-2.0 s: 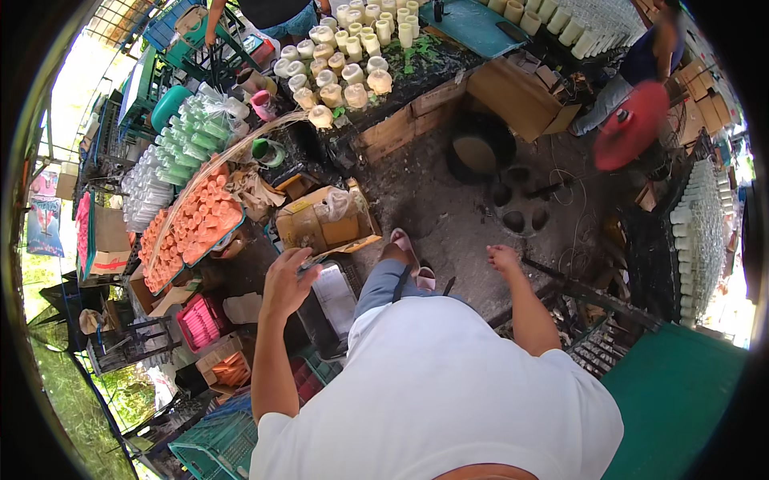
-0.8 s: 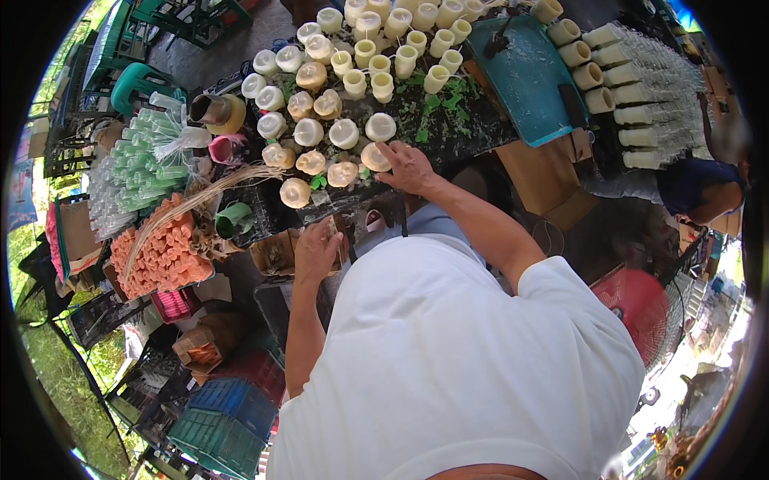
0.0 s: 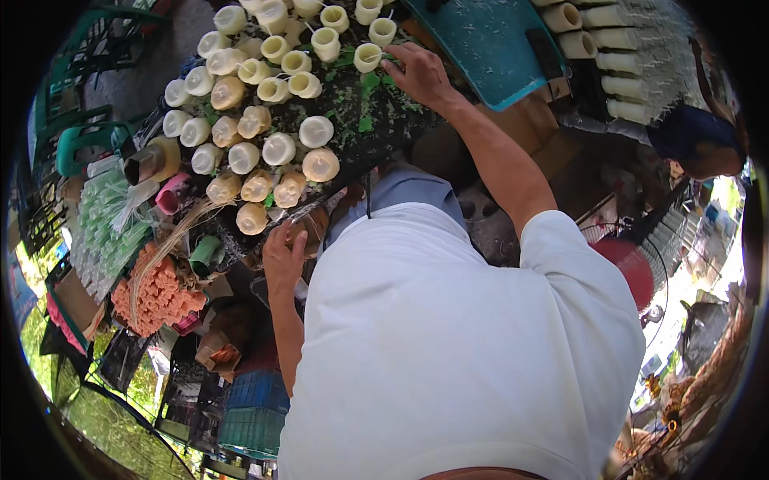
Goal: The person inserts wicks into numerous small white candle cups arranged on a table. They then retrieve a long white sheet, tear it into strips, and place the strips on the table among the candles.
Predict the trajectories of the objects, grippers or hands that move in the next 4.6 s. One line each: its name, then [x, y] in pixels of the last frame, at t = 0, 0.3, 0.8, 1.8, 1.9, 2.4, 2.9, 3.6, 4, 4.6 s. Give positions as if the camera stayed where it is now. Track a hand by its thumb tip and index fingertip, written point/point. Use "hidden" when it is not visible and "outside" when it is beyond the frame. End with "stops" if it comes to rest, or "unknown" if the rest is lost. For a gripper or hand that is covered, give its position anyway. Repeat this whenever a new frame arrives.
cream hollow candle cup: [368, 56] [368, 56] [367, 59] [371, 91] [371, 105] [357, 79] [336, 77] [318, 96] stops
cream hollow candle cup: [305, 85] [305, 85] [305, 85] [305, 85] [305, 85] [305, 85] [301, 90] [282, 109] [280, 111] [276, 108]
cream hollow candle cup: [326, 43] [326, 43] [326, 43] [326, 43] [326, 43] [326, 43] [326, 43] [326, 43] [328, 43] [305, 30]
left hand: [303, 234]/[290, 223] [291, 219]/[279, 205] [299, 215]/[286, 201] [347, 129]/[321, 96] [347, 124]/[322, 94] [326, 145]/[308, 126] [307, 103]/[301, 101] [290, 121]/[285, 113] [294, 129]/[279, 116] [292, 132]/[277, 119]
right hand: [388, 69]/[389, 55] [402, 59]/[404, 44] [368, 80]/[384, 53] [384, 78]/[363, 90] [385, 86]/[364, 96] [351, 88]/[361, 71] [328, 87]/[332, 66] [329, 96]/[332, 71] [338, 59]/[334, 44] [310, 41]/[310, 30]

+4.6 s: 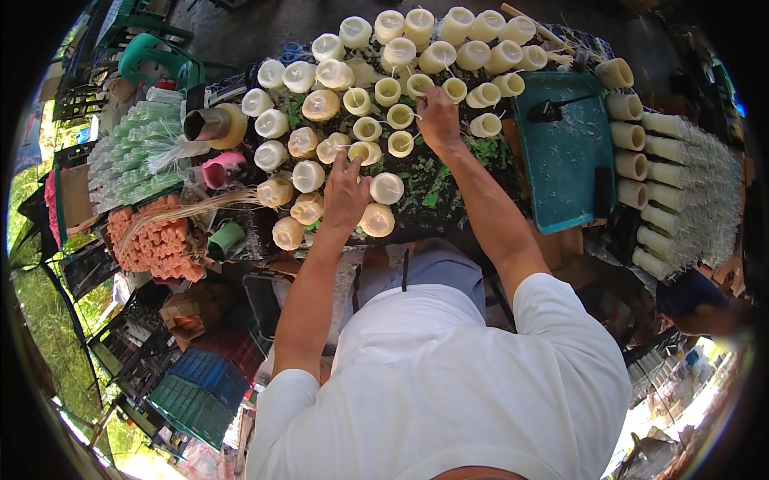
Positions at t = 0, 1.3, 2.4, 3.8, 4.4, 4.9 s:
cream hollow candle cup: [453, 90] [422, 109] hidden [407, 147] stops
white filled candle cup: [335, 74] [335, 74] [308, 65] [275, 107] [328, 50] [335, 47]
white wax sheet: [363, 71] [363, 71] [363, 71] [346, 76] [348, 78] [349, 70]
left hand: [367, 178]/[359, 159] [373, 120]/[357, 105] [305, 73]/[298, 48] [274, 118]/[264, 92] [324, 42]/[317, 23] [331, 43]/[325, 22]
right hand: [418, 99]/[423, 88] [424, 129]/[438, 107] [386, 93]/[392, 74] [371, 83]/[375, 56] [365, 76]/[378, 54] [363, 68]/[364, 67]

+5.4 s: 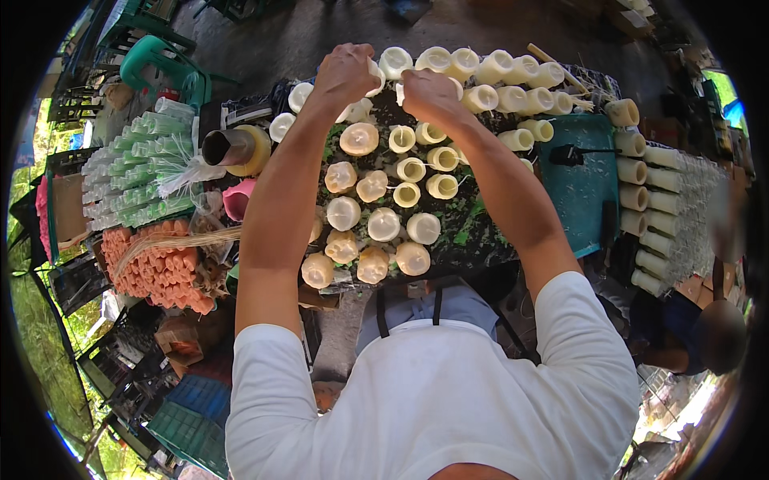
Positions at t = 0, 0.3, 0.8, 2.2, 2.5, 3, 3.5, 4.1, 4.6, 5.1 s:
white filled candle cup: [373, 79] [397, 100] [392, 106] [382, 103] stops
white wax sheet: [401, 94] [490, 145] [485, 217] [469, 217] [465, 215] [447, 216] [447, 216] [447, 216] [447, 216] [457, 223]
small white wax fragment: hidden hidden hidden [500, 213] [486, 196] [448, 147] [441, 154] [403, 140] hidden hidden
left hand: [374, 81]/[369, 52] [390, 105]/[400, 85] [409, 125]/[407, 95] [469, 230]/[459, 224] [466, 227]/[461, 219] [408, 163]/[404, 149] [396, 135]/[399, 131] [398, 126]/[400, 112] [394, 137]/[392, 122] [464, 235]/[457, 214]
right hand: [414, 93]/[410, 85] [485, 150]/[491, 132] [487, 220]/[490, 208] [504, 200]/[491, 207] [485, 196]/[481, 189] [448, 155]/[442, 143] [445, 157]/[444, 147] [404, 151]/[402, 139] [484, 188]/[485, 183] [454, 216]/[460, 212]

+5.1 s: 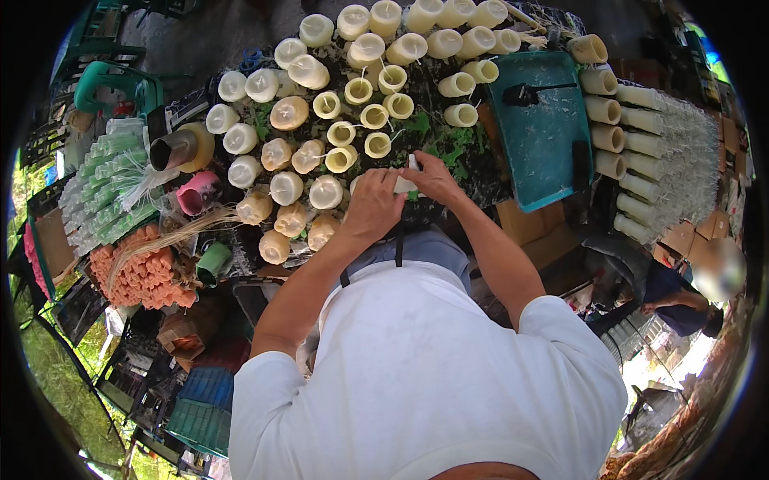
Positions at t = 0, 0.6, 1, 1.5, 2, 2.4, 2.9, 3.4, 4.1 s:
white wax sheet: [406, 179] [426, 204] [427, 210] [417, 202] [420, 167] [422, 169] [403, 183] [383, 193] hidden
narrow white wax strip: hidden hidden hidden hidden hidden hidden hidden [428, 149] [342, 92]
left hand: [408, 192]/[398, 170] [427, 223]/[409, 205] [428, 227]/[415, 215] [424, 218]/[411, 205] [427, 161]/[419, 173] [417, 141]/[420, 171] [414, 180]/[411, 178] [400, 204]/[392, 190] [328, 91]/[311, 94]
right hand: [402, 172]/[410, 166] [422, 176]/[427, 190] [421, 182]/[428, 193] [409, 177]/[415, 188] [434, 153]/[425, 169] [431, 155]/[421, 173] [426, 193]/[428, 187] [438, 150]/[431, 145] [345, 92]/[344, 90]

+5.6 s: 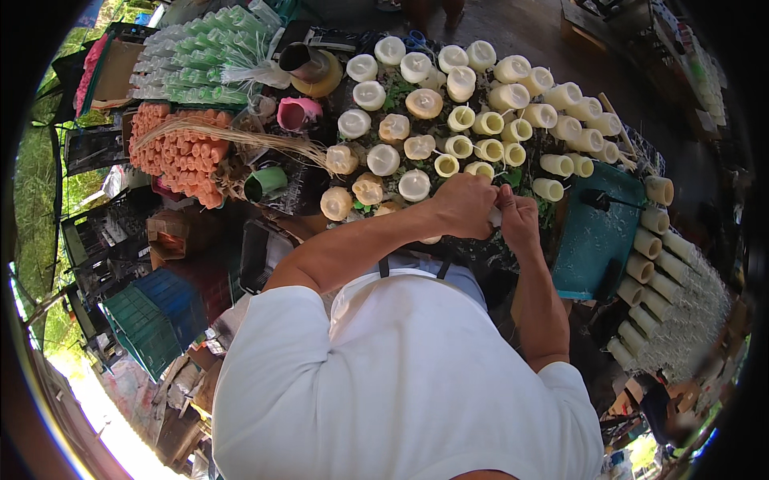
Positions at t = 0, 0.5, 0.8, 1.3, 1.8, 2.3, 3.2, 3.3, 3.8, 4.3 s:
white wax sheet: [495, 216] [471, 229] [485, 222] stops
small white wax piece: hidden [503, 208] [507, 209] [501, 183] [459, 149] [478, 147] hidden hidden hidden [491, 237]
left hand: [479, 224]/[480, 206] [485, 216]/[476, 222] [487, 219]/[492, 210] [463, 142]/[466, 140] [455, 139]/[455, 135] [469, 150]/[468, 135] [486, 198]/[492, 223] [483, 200]/[489, 225] [486, 206]/[482, 227] [490, 218]/[495, 240]
right hand: [505, 185]/[487, 207] [507, 207]/[499, 195] [503, 215]/[504, 201] [503, 189]/[504, 179] [462, 150]/[464, 150] [488, 144]/[480, 152] [493, 206]/[485, 218] [495, 205]/[483, 218] [499, 210]/[481, 227] [483, 240]/[487, 255]

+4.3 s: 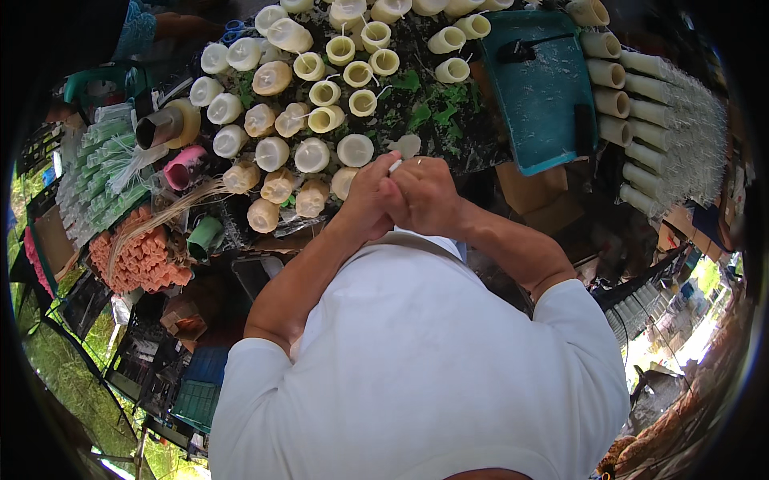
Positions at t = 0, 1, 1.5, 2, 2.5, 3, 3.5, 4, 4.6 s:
small white wax piece: [394, 166] [351, 97] [332, 93] [331, 95] [332, 98] [334, 101] hidden hidden hidden
left hand: [385, 145]/[406, 164] [316, 96]/[317, 93] [320, 92]/[320, 90] [319, 90]/[320, 88] [321, 97]/[325, 96] [317, 99]/[323, 99] [323, 105]/[329, 104] [328, 98]/[328, 97] [273, 207]/[273, 204]
right hand: [379, 178]/[400, 188] [352, 101]/[351, 95] [335, 96]/[337, 89] [333, 100]/[333, 86] [323, 125]/[327, 113] [334, 111]/[339, 104] [343, 99]/[342, 90] [412, 148]/[416, 130] [421, 145]/[426, 131]

